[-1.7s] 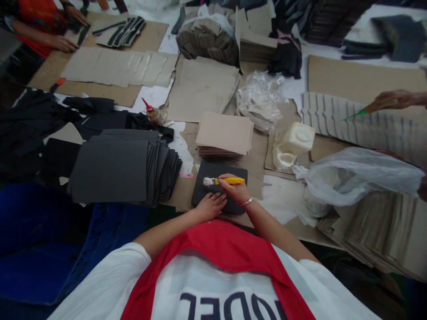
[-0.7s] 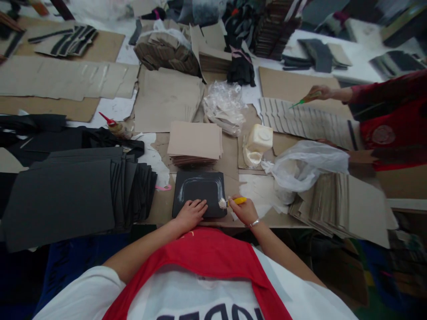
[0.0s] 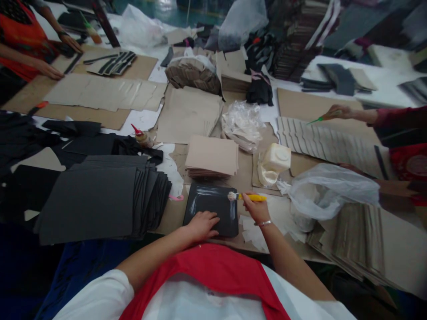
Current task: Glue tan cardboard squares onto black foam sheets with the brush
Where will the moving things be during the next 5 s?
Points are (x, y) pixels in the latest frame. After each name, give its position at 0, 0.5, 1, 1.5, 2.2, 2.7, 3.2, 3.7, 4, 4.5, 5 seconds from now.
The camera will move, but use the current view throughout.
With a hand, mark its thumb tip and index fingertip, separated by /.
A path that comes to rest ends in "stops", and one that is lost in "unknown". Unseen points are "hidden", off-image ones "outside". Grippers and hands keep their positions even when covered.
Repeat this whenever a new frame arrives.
yellow-handled glue brush: (246, 196) (212, 152) (236, 142) (257, 178) (251, 145) (242, 165) (258, 172) (258, 212) (249, 209) stops
tan cardboard square: (212, 155) (212, 155) (212, 155) (212, 155) (214, 157) (211, 150) (213, 155) (218, 208) (213, 208) stops
left hand: (217, 235)/(219, 221) (223, 185)/(225, 170) (222, 182)/(225, 170) (221, 174)/(219, 168) (224, 174)/(221, 167) (216, 159)/(218, 159) (206, 178)/(200, 166) (193, 204)/(193, 207) (190, 204)/(189, 209) stops
right hand: (243, 195)/(243, 196) (209, 149)/(207, 152) (232, 140)/(230, 142) (257, 173)/(251, 176) (246, 142)/(245, 144) (238, 165)/(236, 164) (244, 171)/(251, 168) (245, 212)/(251, 209) (238, 209)/(243, 206) stops

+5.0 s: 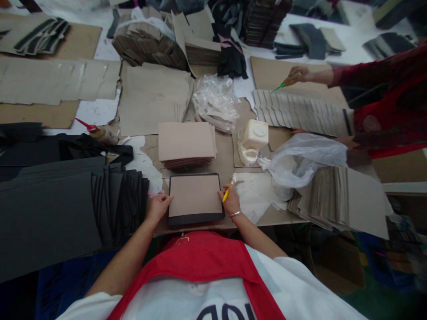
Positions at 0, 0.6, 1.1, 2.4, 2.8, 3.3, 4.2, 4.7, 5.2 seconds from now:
yellow-handled glue brush: (229, 189) (226, 189) (225, 182) (240, 207) (244, 204) (255, 200) (223, 176) (221, 174) (202, 185)
white paper strip: hidden hidden hidden hidden (234, 202) (238, 204) (192, 182) stops
left hand: (172, 196)/(169, 203) (170, 197)/(167, 202) (180, 202)/(186, 196) (193, 209)/(189, 196) (193, 209)/(188, 197) (218, 212)/(216, 191) (172, 184)/(171, 188) (173, 180)/(173, 183) (196, 200)/(197, 185)
right hand: (219, 191)/(223, 188) (216, 192)/(220, 188) (219, 183)/(219, 177) (236, 209)/(235, 204) (242, 208)/(237, 202) (243, 200)/(245, 195) (214, 179)/(217, 175) (212, 178)/(214, 173) (201, 194)/(197, 187)

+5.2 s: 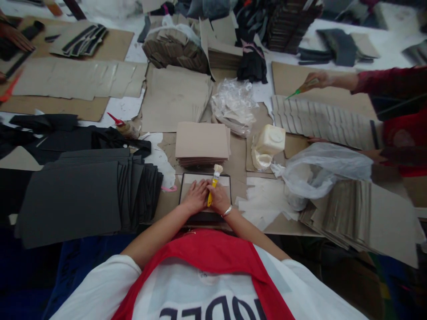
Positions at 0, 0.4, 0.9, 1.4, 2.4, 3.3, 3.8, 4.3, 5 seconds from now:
yellow-handled glue brush: (214, 185) (239, 187) (204, 195) (172, 204) (238, 195) (288, 165) (276, 170) (283, 170) (228, 137)
black foam sheet: (69, 201) (69, 201) (69, 201) (67, 206) (205, 201) stops
left hand: (208, 198)/(209, 184) (182, 205)/(179, 191) (108, 235)/(101, 207) (88, 233)/(92, 222) (194, 225)/(202, 219) (197, 222)/(205, 221) (203, 215)/(207, 209) (212, 196)/(217, 189) (213, 167)/(214, 154)
right hand: (212, 193)/(209, 186) (236, 195)/(232, 187) (196, 206)/(191, 200) (165, 215)/(157, 208) (230, 200)/(231, 196) (286, 157)/(279, 161) (272, 170)/(270, 169) (283, 163)/(278, 166) (227, 134)/(228, 137)

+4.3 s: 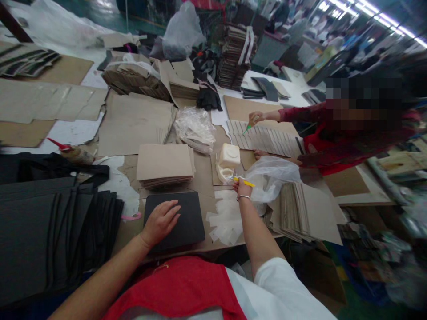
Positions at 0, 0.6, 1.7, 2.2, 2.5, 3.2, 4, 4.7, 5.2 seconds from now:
yellow-handled glue brush: (240, 181) (187, 157) hidden (211, 158) (195, 163) (204, 171) (209, 210) (206, 207) (205, 205)
tan cardboard square: (165, 161) (165, 161) (165, 161) (166, 161) (159, 154) (155, 167) (173, 217) stops
left hand: (177, 216)/(181, 208) (178, 185)/(178, 172) (173, 175)/(174, 171) (172, 175)/(171, 171) (163, 167)/(166, 166) (147, 189)/(141, 179) (145, 225)/(145, 231) stops
right hand: (239, 175)/(236, 178) (185, 154)/(187, 156) unknown

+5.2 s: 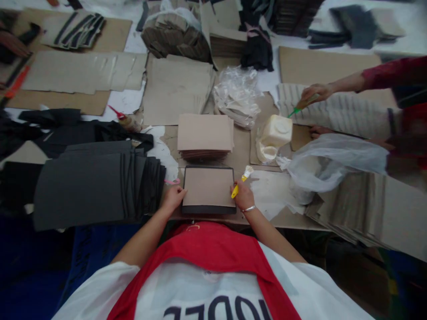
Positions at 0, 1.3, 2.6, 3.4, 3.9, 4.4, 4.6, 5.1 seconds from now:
yellow-handled glue brush: (241, 183) (203, 173) (257, 204) (260, 185) (244, 171) (239, 170) (239, 170) (218, 174)
white paper strip: hidden hidden (246, 201) (236, 198) (210, 175) stops
left hand: (186, 190)/(184, 196) (200, 199)/(200, 191) (202, 200)/(201, 192) (241, 205)/(237, 204) (192, 176)/(190, 181) (191, 172)/(188, 177) (191, 172)/(189, 176) (209, 191)/(210, 177)
right hand: (233, 187)/(234, 184) (197, 170)/(198, 171) (252, 205)/(249, 201) (245, 190)/(252, 184) (233, 173)/(237, 170) (229, 173)/(232, 170) (229, 173)/(230, 170) (214, 181)/(210, 178)

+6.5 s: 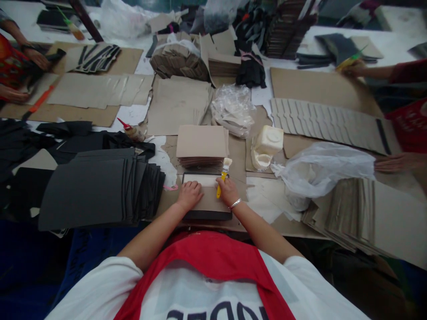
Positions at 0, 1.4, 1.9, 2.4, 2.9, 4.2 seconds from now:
yellow-handled glue brush: (223, 179) (204, 186) (203, 189) (244, 189) (236, 181) (232, 127)
black foam sheet: (83, 193) (93, 190) (59, 194) (203, 199) (205, 195) (205, 195)
left hand: (202, 194)/(200, 188) (72, 185)/(34, 185) outside (181, 195)/(180, 196) (184, 191)/(180, 194) (208, 158)/(208, 152)
right hand: (218, 185)/(216, 181) (197, 195)/(193, 190) (192, 200)/(191, 192) (231, 192)/(235, 186) (227, 187)/(229, 182) (228, 124)/(227, 130)

